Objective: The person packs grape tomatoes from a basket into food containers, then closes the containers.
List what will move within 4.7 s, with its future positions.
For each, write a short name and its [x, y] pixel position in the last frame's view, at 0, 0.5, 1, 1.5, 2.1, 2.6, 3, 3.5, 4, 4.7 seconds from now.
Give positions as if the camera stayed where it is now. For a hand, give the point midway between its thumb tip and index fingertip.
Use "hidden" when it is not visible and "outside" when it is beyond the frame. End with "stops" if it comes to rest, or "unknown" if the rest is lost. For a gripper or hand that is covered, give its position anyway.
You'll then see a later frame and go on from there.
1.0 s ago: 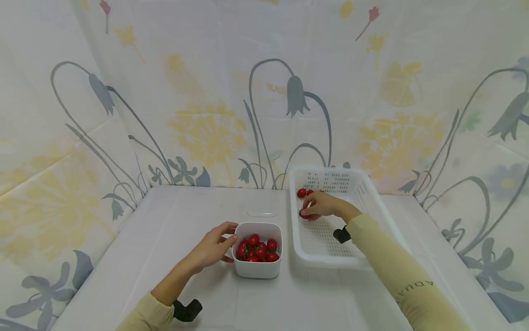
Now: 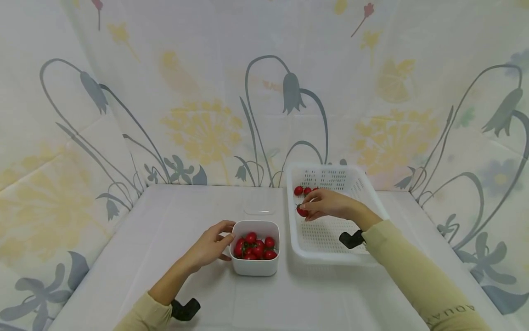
red grape tomato: [303, 211] [301, 211] [282, 221] [262, 232] [249, 242] stops
right hand: [304, 208] [303, 209] [283, 219] [263, 229] [248, 236] [252, 238] [261, 232] [280, 226] [308, 204] [328, 188]

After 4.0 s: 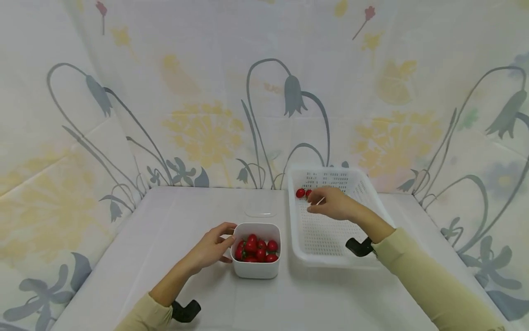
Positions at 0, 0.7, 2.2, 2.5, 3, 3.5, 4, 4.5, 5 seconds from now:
red grape tomato: [318, 194] [318, 194] [313, 204] [311, 205] [308, 204] [307, 206] [302, 209] [293, 219] [281, 225]
right hand: [310, 207] [330, 190] [311, 202] [309, 202] [307, 200] [307, 202] [302, 205] [293, 215] [281, 221]

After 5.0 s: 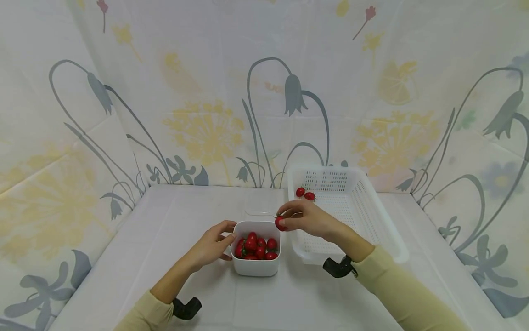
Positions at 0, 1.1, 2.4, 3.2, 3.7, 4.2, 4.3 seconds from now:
red grape tomato: [281, 222] [262, 239] stops
right hand: [281, 219] [256, 237] [295, 222] [319, 191] [317, 190] [313, 196] [311, 198]

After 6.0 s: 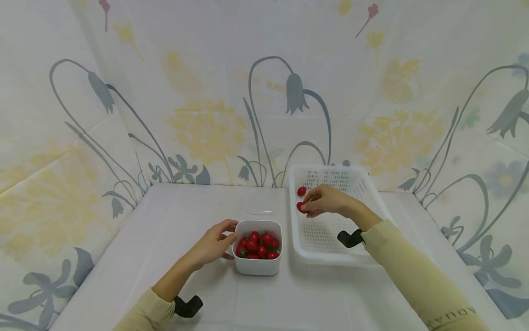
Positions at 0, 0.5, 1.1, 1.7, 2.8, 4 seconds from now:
red grape tomato: [302, 207] [289, 214] [267, 223] [249, 229] [244, 235] [244, 235]
right hand: [304, 207] [292, 213] [269, 223] [251, 230] [263, 225] [308, 190]

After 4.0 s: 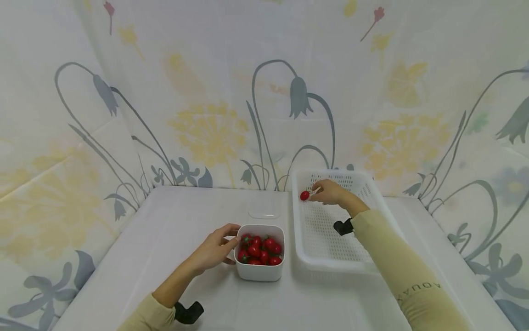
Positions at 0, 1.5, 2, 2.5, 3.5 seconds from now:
red grape tomato: [304, 196] [304, 199] [304, 200] [299, 203] [269, 238]
right hand: [311, 194] [305, 198] [306, 198] [300, 202] [270, 237]

